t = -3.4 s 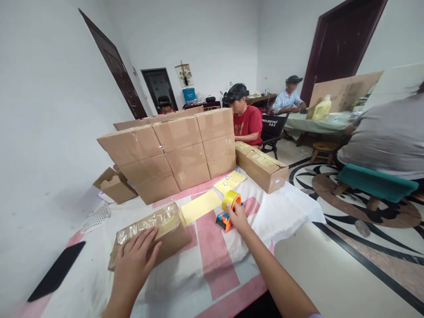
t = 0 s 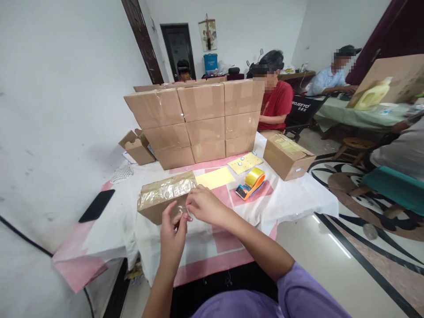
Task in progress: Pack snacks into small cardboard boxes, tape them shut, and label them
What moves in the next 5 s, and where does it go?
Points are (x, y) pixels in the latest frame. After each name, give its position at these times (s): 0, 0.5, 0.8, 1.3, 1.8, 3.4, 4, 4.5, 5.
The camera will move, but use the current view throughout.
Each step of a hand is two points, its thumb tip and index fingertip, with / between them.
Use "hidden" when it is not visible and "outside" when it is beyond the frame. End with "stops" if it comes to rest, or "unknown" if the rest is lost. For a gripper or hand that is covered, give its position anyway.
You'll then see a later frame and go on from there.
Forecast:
strip of clear tape: (182, 210) (166, 188) (170, 189) hidden hidden hidden hidden hidden hidden
small white and blue label sticker: hidden hidden hidden hidden hidden (250, 150) (217, 181) (218, 186) (220, 187)
left hand: (186, 212)/(176, 201) (176, 205)/(160, 193) (177, 204)/(171, 192) (179, 205)/(171, 196) (180, 205)/(169, 197) unknown
right hand: (187, 205)/(187, 210) (170, 176)/(172, 180) (171, 185)/(173, 181) (221, 153)/(222, 152) (240, 165)/(239, 165) (247, 150)/(248, 151) (217, 179)/(215, 173) (221, 187)/(217, 181) (223, 191)/(219, 184)

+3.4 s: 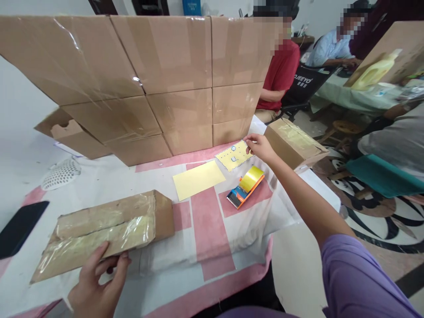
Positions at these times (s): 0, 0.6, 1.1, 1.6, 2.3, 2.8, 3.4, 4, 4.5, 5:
small white and blue label sticker: (246, 141) (200, 217) (203, 224) (206, 223) (205, 229) (202, 226) (203, 229) (201, 227) (204, 215) (207, 207)
right hand: (242, 141)/(244, 142) (199, 217)/(196, 204) (208, 224)/(200, 216) (212, 228)/(205, 221) (210, 232)/(213, 236) (207, 238)/(206, 244) (207, 238)/(207, 246) (216, 219)/(217, 227) (230, 213)/(231, 214) (254, 144)/(249, 141)

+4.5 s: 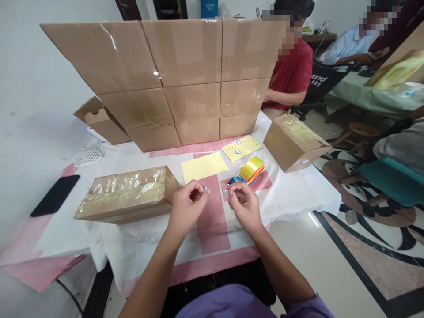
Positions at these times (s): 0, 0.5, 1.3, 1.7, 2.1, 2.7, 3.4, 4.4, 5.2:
taped small cardboard box: (127, 196) (127, 196) (127, 196) (127, 196) (127, 196) (127, 196) (127, 196) (137, 198) (139, 192)
small white and blue label sticker: (206, 190) (209, 187) (197, 208) (181, 225) (181, 228) (180, 230) (185, 231) (190, 186) (174, 186)
left hand: (207, 191)/(201, 196) (212, 186)/(210, 184) (197, 209)/(197, 203) (180, 226)/(181, 214) (180, 231)/(182, 223) (179, 233)/(180, 225) (180, 235)/(184, 231) (80, 212)/(85, 209) (103, 190)/(96, 189)
right hand: (229, 190)/(230, 193) (258, 137)/(254, 135) (214, 184)/(211, 189) (179, 227)/(184, 226) (185, 235)/(181, 236) (181, 236)/(183, 239) (186, 236)/(186, 237) (192, 185)/(192, 189) (173, 187)/(174, 187)

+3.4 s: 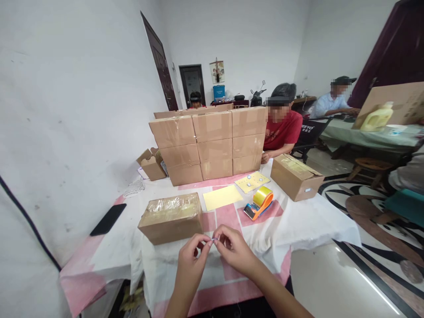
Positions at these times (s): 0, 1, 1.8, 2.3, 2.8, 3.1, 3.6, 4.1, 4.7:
taped small cardboard box: (171, 218) (175, 217) (171, 217) (171, 217) (172, 219) (173, 219) (172, 219) (170, 221) (242, 226)
small white and blue label sticker: (213, 239) (215, 205) (200, 210) hidden hidden hidden hidden hidden hidden
left hand: (210, 241)/(212, 242) (153, 215)/(150, 217) (152, 211)/(144, 212) (152, 211)/(145, 212) (152, 211)/(146, 212) (152, 211)/(146, 212) (152, 211)/(146, 212) (150, 218)/(145, 216) (158, 232)/(163, 227)
right hand: (214, 242)/(215, 244) (217, 204)/(217, 208) (199, 211)/(200, 212) (200, 225)/(196, 209) (197, 230)/(196, 210) (195, 234)/(197, 210) (192, 237)/(198, 209) (189, 244)/(201, 198) (277, 258)/(296, 214)

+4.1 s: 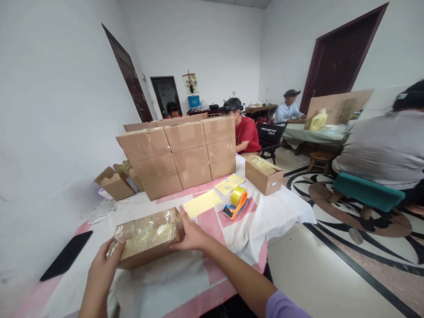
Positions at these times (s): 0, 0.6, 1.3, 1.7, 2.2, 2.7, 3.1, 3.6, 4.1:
taped small cardboard box: (147, 238) (220, 226) (273, 184) (264, 179) (252, 166) stops
left hand: (123, 239)/(116, 239) (133, 252)/(140, 246) (157, 248)/(159, 247) (152, 250)/(152, 247) (166, 158)/(155, 151) (152, 127)/(142, 135) (144, 128)/(138, 134) (116, 174)/(98, 173) (126, 179)/(116, 173)
right hand: (169, 256)/(179, 207) (247, 246)/(261, 205) (276, 190)/(299, 181) (263, 185)/(286, 177) (250, 175)/(268, 167) (249, 177)/(267, 168) (249, 177)/(267, 168) (260, 176)/(270, 172) (258, 177)/(267, 175)

